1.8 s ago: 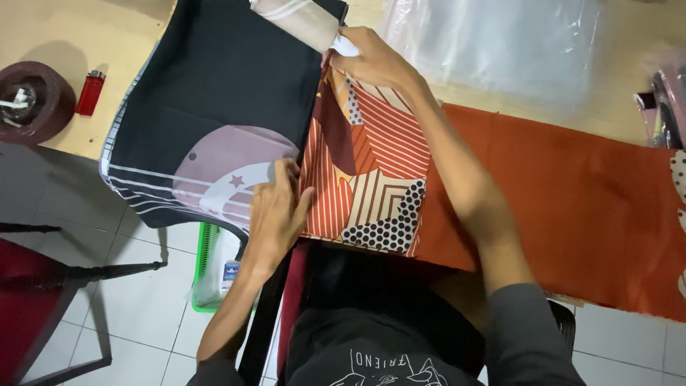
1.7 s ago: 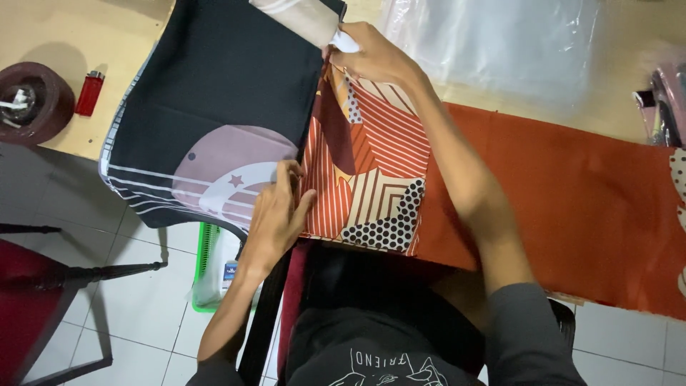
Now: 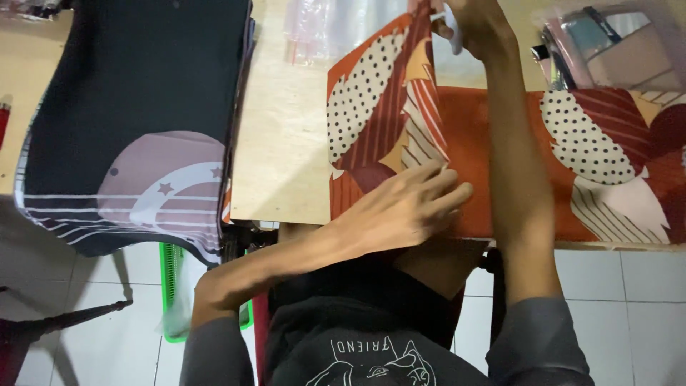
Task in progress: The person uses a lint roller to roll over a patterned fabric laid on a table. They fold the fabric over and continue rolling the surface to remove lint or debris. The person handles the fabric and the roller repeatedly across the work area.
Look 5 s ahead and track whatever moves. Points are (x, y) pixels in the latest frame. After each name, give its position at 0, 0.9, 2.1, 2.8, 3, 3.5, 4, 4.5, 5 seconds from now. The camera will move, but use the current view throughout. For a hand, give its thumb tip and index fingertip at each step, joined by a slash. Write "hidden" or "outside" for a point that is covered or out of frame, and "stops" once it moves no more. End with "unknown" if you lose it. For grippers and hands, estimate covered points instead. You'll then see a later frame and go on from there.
white lint roller: hidden (442, 53) (379, 134) (368, 113) (370, 94) (380, 118) (377, 129) (378, 248) (457, 199)
left hand: (445, 199)/(469, 191) (455, 233)/(475, 227) (426, 267)/(468, 222) (428, 275)/(473, 225) (430, 268)/(473, 225) (403, 253)/(432, 214) (390, 92)/(381, 102) (385, 114)/(384, 106) (442, 148)/(462, 128)

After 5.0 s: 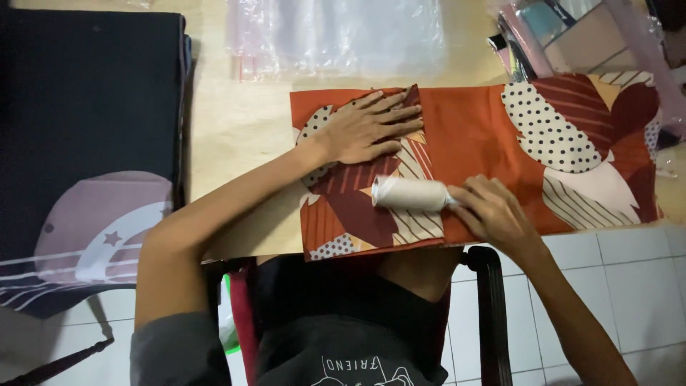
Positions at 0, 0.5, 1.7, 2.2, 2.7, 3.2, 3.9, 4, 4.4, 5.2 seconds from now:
white lint roller: (428, 195) (467, 207) (407, 108) (444, 68) (296, 123) (281, 104) (223, 88) (220, 91) (230, 79) (438, 224)
orange leaf-patterned fabric: (474, 163) (474, 163) (474, 163) (474, 163) (474, 163) (476, 156) (469, 166) (468, 167) (474, 169) (456, 169)
left hand: (405, 146)/(423, 123) (412, 212)/(443, 179) (400, 259)/(441, 239) (403, 273)/(443, 234) (296, 238)/(329, 222) (312, 226)/(322, 223) (277, 250)/(289, 244) (279, 250)/(293, 242) (265, 264)/(286, 243) (368, 243)/(398, 238)
right hand: (452, 208)/(449, 193) (487, 221)/(483, 204) (432, 111)/(429, 97) (448, 93)/(454, 79) (330, 99)/(290, 89) (318, 90)/(301, 90) (277, 81)/(248, 77) (271, 83)/(247, 84) (265, 83)/(253, 63) (448, 275)/(437, 266)

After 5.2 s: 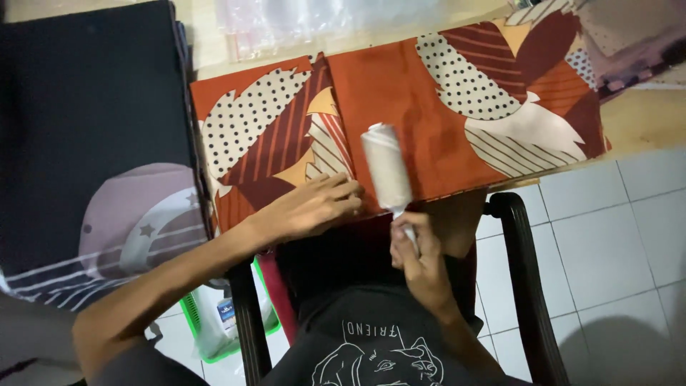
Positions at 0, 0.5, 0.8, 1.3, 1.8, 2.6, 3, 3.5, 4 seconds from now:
white lint roller: (391, 184) (682, 161) (684, 166) (683, 160) (629, 178) (436, 192) (432, 196) (527, 186) (380, 117)
orange leaf-patterned fabric: (399, 125) (399, 125) (395, 138) (383, 144) (408, 127) stops
left hand: (335, 212)/(361, 203) (426, 125)/(448, 99) (544, 84)/(576, 70) (570, 65)/(587, 64) (514, 93)/(538, 62) (347, 165)/(341, 103) (352, 170)/(342, 105) (349, 170)/(341, 106) (340, 141)/(324, 81)
right hand: (404, 231)/(395, 224) (578, 167)/(580, 166) (585, 161)/(599, 164) (599, 162)/(595, 170) (587, 209)/(560, 206) (440, 241)/(426, 237) (434, 251)/(419, 245) (513, 237)/(494, 228) (398, 173)/(383, 161)

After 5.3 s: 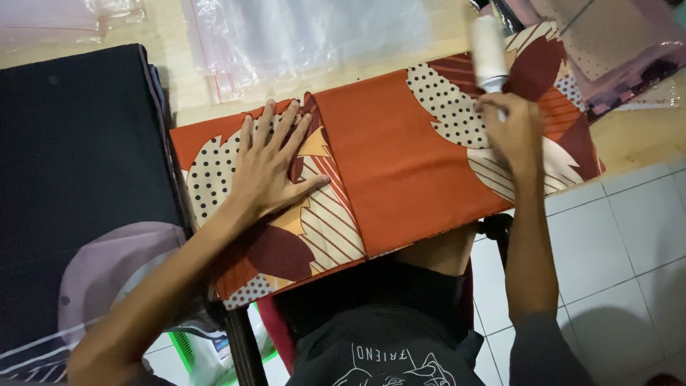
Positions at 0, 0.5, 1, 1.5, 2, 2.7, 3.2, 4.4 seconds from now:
white lint roller: (490, 66) (358, 157) (438, 135) (488, 139) (395, 186) (380, 229) (530, 191) (341, 175)
left hand: (331, 183)/(311, 117) (331, 186)/(310, 119) (328, 184)/(309, 118) (328, 184)/(308, 118) (326, 185)/(305, 118) (320, 183)/(303, 115) (316, 183)/(299, 116) (367, 274)/(385, 228)
right hand: (487, 106)/(477, 109) (378, 203)/(366, 199) (434, 187)/(423, 186) (476, 183)/(466, 180) (407, 230)/(395, 224) (395, 274)/(385, 270) (513, 239)/(508, 234) (372, 187)/(374, 164)

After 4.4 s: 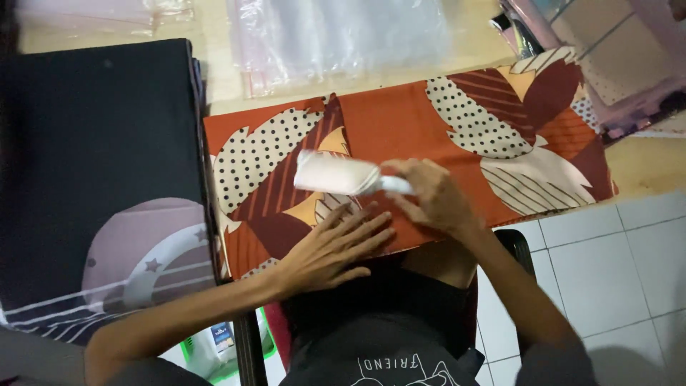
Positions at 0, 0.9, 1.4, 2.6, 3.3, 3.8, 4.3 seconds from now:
white lint roller: (356, 178) (351, 179) (335, 95) (389, 180) (261, 123) (269, 126) (279, 125)
left hand: (373, 275)/(395, 232) (366, 265)/(392, 234) (365, 252)/(389, 218) (369, 234)/(377, 189) (363, 270)/(373, 224) (313, 240)/(310, 198) (215, 140)/(219, 133)
right hand: (385, 193)/(389, 171) (382, 173)/(377, 159) (365, 102)/(363, 85) (415, 194)/(403, 174) (296, 126)/(285, 113) (305, 125)/(292, 113) (313, 128)/(302, 110)

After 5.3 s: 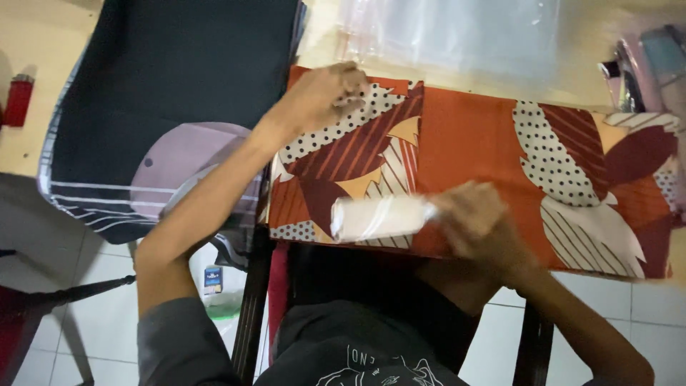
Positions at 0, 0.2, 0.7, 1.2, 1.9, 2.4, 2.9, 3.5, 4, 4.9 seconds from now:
white lint roller: (399, 214) (463, 132) (419, 99) (449, 101) (497, 131) (454, 155) (579, 181) (474, 137) (456, 172) (416, 248)
left hand: (361, 105)/(366, 100) (410, 195)/(424, 171) (401, 268)/(439, 241) (398, 156)/(408, 110) (399, 163)/(400, 107) (399, 170)/(400, 108) (397, 169)/(401, 102) (395, 174)/(398, 107) (394, 176)/(398, 108) (394, 168)/(399, 101)
right hand: (442, 215)/(432, 204) (487, 157)/(486, 147) (443, 113)/(446, 101) (457, 159)/(450, 147) (484, 181)/(474, 174) (450, 202)/(442, 194) (552, 214)/(544, 205) (467, 182)/(458, 175) (457, 224)/(445, 218) (415, 299)/(408, 289)

